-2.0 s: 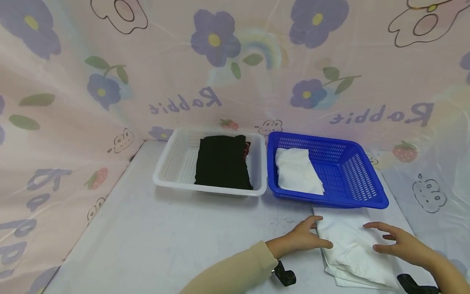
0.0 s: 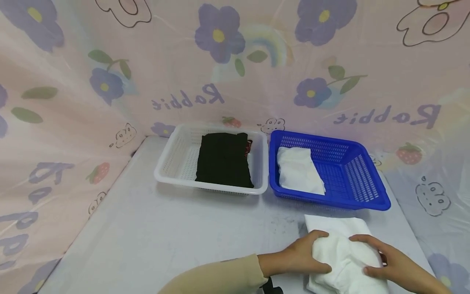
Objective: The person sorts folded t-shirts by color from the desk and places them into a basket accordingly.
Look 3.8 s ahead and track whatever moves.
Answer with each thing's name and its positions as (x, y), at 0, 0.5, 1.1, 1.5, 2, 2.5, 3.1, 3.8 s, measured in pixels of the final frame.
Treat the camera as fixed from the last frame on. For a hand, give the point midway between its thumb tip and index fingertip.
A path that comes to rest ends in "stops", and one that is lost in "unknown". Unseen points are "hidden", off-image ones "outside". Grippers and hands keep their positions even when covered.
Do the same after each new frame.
folded white t-shirt: (345, 257) (340, 252) (332, 217) (322, 187) (318, 171) (309, 160) (303, 160) (301, 164)
left hand: (334, 253) (327, 248) (319, 212) (309, 180) (304, 161) (297, 151) (291, 152) (290, 159)
right hand: (359, 252) (358, 247) (352, 213) (342, 184) (338, 167) (328, 155) (320, 154) (316, 161)

